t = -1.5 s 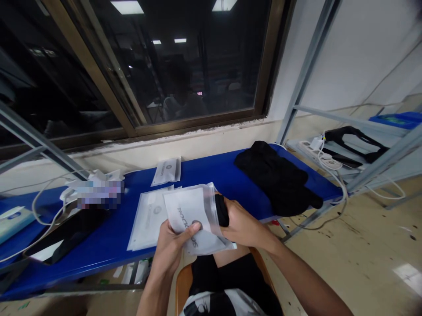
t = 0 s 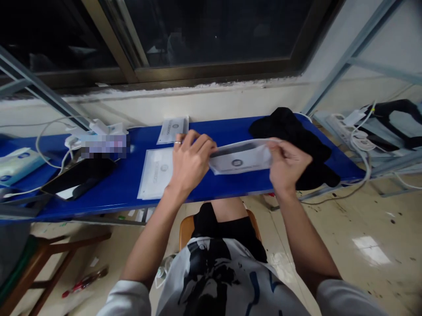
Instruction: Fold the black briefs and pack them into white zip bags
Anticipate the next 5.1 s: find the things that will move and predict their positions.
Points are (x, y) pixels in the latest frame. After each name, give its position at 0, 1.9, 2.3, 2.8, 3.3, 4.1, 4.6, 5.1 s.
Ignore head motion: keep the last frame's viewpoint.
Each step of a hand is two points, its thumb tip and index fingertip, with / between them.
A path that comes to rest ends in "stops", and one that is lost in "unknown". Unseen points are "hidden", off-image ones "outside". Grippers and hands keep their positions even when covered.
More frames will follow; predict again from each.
white zip bag: (241, 157) (169, 125) (172, 122) (171, 126) stops
black briefs: (290, 140) (290, 140) (290, 140) (290, 140) (290, 140) (244, 107) (218, 106) (208, 112)
left hand: (217, 145)/(216, 150) (169, 121)/(162, 125) (175, 118)/(170, 111) (186, 125)/(181, 118) (210, 107)/(211, 99) (201, 91)/(200, 88) (156, 46)/(145, 24) (145, 108)/(149, 61)
right hand: (267, 142)/(262, 148) (190, 130)/(188, 127) (181, 123)/(179, 120) (213, 103)/(206, 101) (257, 116)/(254, 113) (268, 34)/(284, 28) (273, 17)/(278, 8) (294, 82)/(281, 70)

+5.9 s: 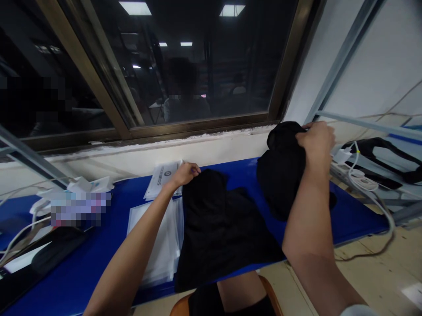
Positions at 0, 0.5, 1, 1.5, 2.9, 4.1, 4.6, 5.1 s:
black briefs: (221, 228) (219, 220) (221, 213) (224, 215) (227, 211) (234, 212) (231, 203) (228, 220)
pile of black briefs: (285, 171) (294, 182) stops
left hand: (199, 175)/(200, 174) (199, 169)/(199, 168) (197, 166)/(197, 159) (167, 282)/(174, 250) (205, 182)/(202, 180) (191, 197)/(201, 194) (205, 181)/(208, 176) (209, 199)/(212, 188)
right hand: (284, 127)/(286, 130) (217, 175)/(217, 171) (222, 169)/(218, 165) (242, 242)/(230, 216) (230, 185)/(227, 177) (232, 185)/(232, 186) (246, 171)/(237, 166) (236, 207)/(225, 190)

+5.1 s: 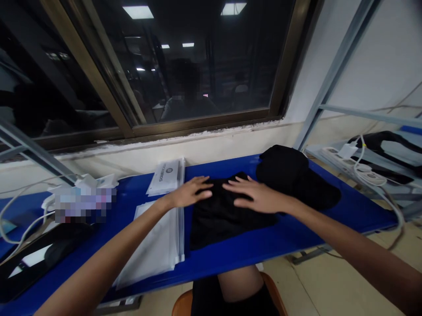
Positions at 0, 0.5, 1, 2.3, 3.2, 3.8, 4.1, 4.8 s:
black briefs: (228, 213) (227, 209) (230, 200) (229, 215) (231, 219) (234, 232) (232, 230) (224, 222)
left hand: (209, 194)/(213, 183) (204, 186)/(204, 181) (203, 188)/(208, 181) (211, 205)/(217, 195) (194, 239)/(212, 227) (199, 214)/(206, 210) (203, 210)/(209, 212) (219, 245)/(220, 213)
right hand: (235, 201)/(225, 185) (237, 179)/(234, 174) (256, 175)/(252, 175) (255, 205)/(249, 196) (274, 240)/(254, 236) (263, 208)/(259, 209) (262, 211)/(262, 211) (230, 248)/(225, 213)

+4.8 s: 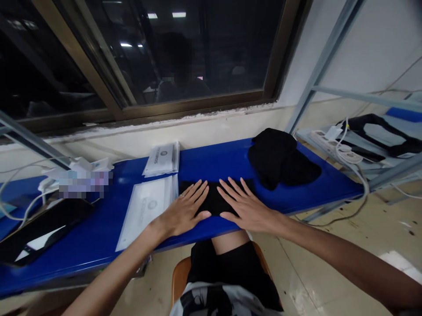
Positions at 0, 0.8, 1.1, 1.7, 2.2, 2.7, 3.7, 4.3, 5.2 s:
black briefs: (215, 197) (222, 194) (232, 166) (223, 193) (220, 188) (218, 186) (220, 185) (219, 189) (208, 206)
left hand: (210, 215)/(211, 189) (206, 187)/(210, 183) (201, 164)/(207, 162) (222, 219)/(223, 202) (213, 202)/(206, 193) (207, 199)/(208, 191) (224, 198)/(214, 175) (201, 189)/(199, 182) (221, 196)/(227, 187)
right hand: (219, 217)/(215, 189) (247, 178)/(245, 171) (262, 166)/(254, 159) (250, 206)/(238, 211) (206, 175)/(204, 172) (207, 174)/(207, 178) (222, 197)/(219, 173) (214, 184)/(215, 177) (220, 165)/(205, 183)

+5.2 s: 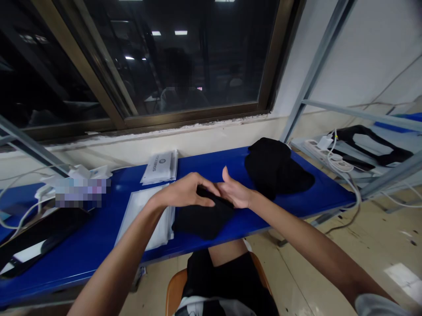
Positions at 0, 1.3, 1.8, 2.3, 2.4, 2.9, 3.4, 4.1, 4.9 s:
black briefs: (204, 215) (222, 206) (226, 209) (214, 220) (215, 221) (219, 216) (234, 213) (223, 206) (212, 204)
white zip bag: (146, 219) (146, 219) (148, 209) (176, 197) (180, 195) (175, 207) (196, 208) (186, 201) (188, 212)
left hand: (217, 204)/(223, 196) (166, 202)/(162, 202) (155, 213)/(161, 208) (180, 220)/(189, 195) (180, 223)/(192, 195) (192, 235)/(207, 206) (172, 214)/(165, 188) (182, 233)/(181, 211) (185, 211)/(184, 203)
right hand: (216, 174)/(202, 192) (228, 196)/(220, 192) (231, 194)/(225, 192) (208, 211)/(205, 207) (207, 211)/(206, 208) (204, 202)/(202, 197) (223, 203)/(217, 196) (201, 208)/(197, 180) (211, 199)/(199, 203)

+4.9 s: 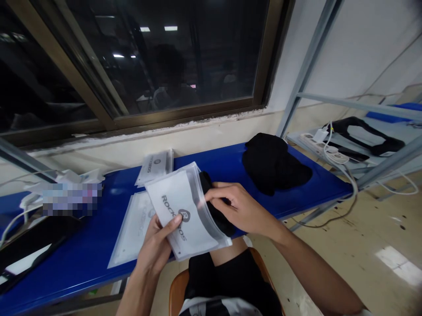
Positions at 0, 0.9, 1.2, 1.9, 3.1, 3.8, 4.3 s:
black briefs: (211, 205) (196, 209) (179, 186) hidden hidden hidden hidden
white zip bag: (187, 213) (186, 210) (176, 193) (203, 187) (153, 167) (158, 166) (159, 168)
left hand: (183, 213)/(181, 205) (182, 213)/(180, 205) (172, 195)/(168, 190) (216, 180)/(219, 182) (157, 155)/(150, 152) (175, 156)/(159, 153) (173, 148)/(154, 136)
right hand: (210, 199)/(197, 204) (203, 211)/(185, 200) (209, 199)/(203, 193) (230, 184)/(224, 190) (198, 219)/(191, 221) (197, 222)/(190, 226) (254, 158)/(243, 155)

